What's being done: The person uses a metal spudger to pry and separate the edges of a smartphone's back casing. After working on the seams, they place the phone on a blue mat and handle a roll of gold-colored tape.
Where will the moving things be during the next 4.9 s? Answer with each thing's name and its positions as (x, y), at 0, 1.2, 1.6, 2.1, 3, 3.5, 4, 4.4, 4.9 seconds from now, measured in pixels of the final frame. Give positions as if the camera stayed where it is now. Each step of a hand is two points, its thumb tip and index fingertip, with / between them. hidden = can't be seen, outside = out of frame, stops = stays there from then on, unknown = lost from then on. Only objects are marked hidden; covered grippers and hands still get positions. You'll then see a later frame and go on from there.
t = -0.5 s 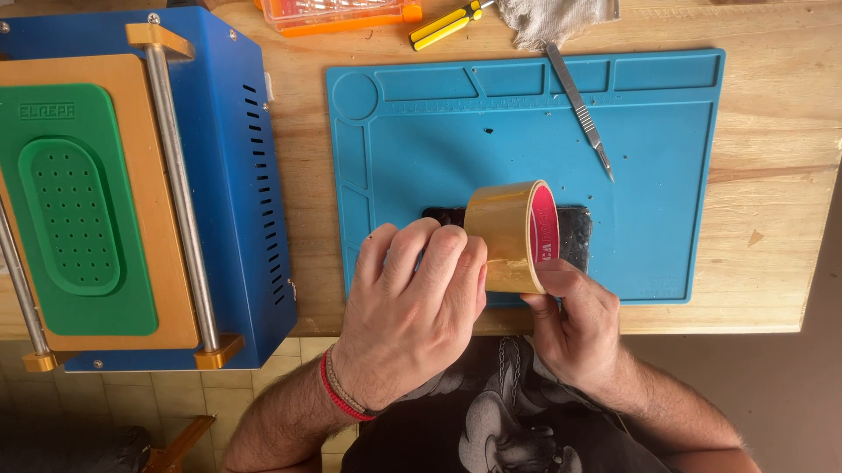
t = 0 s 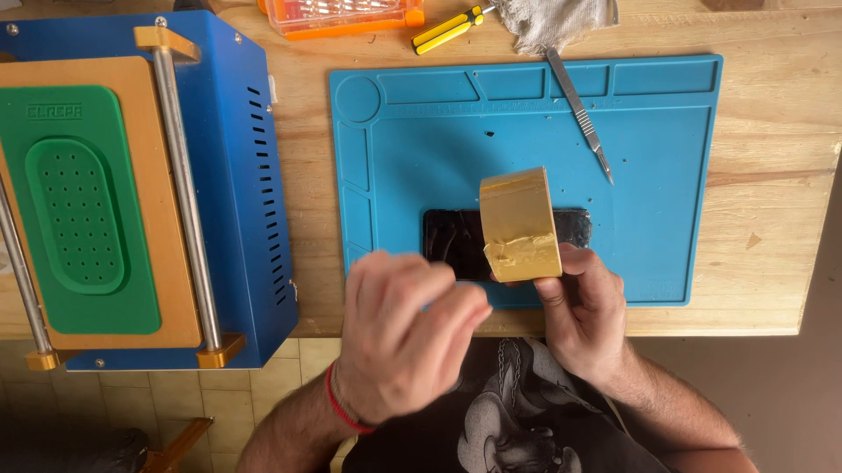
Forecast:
roll of gold tape: (520, 226) (515, 223) (518, 227) (479, 231) (493, 260) (468, 235) (487, 262) (478, 249) (484, 259)
left hand: (483, 302)/(476, 294) (466, 236)/(477, 244) (513, 321)/(450, 231) (510, 267)/(450, 182) (523, 292)/(502, 210) (508, 276)/(455, 186) (523, 290)/(513, 227) (513, 280)/(488, 209) (507, 279)/(512, 230)
right hand: (542, 276)/(542, 268) (536, 274)/(538, 276) (548, 278)/(535, 272) (546, 291)/(548, 244) (549, 297)/(535, 306) (559, 302)/(562, 295) (549, 291)/(557, 290) (568, 310)/(590, 321) (537, 273)/(528, 271)

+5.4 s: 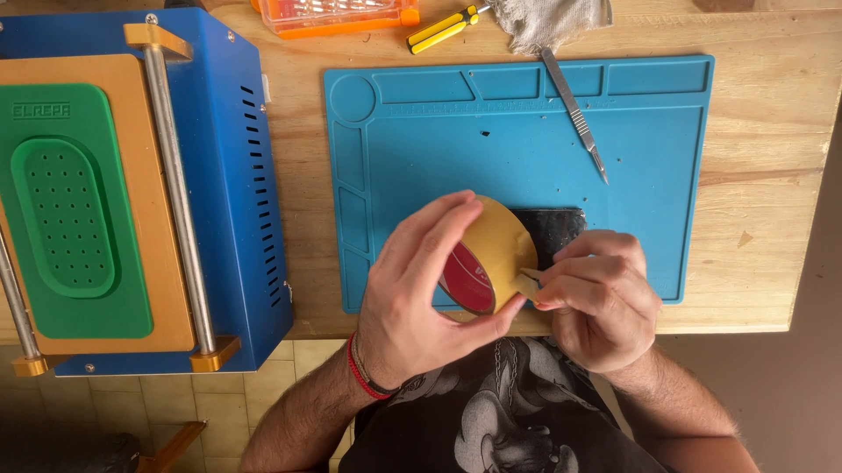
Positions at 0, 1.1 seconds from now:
right hand: (554, 281)/(542, 291) (553, 279)/(551, 274)

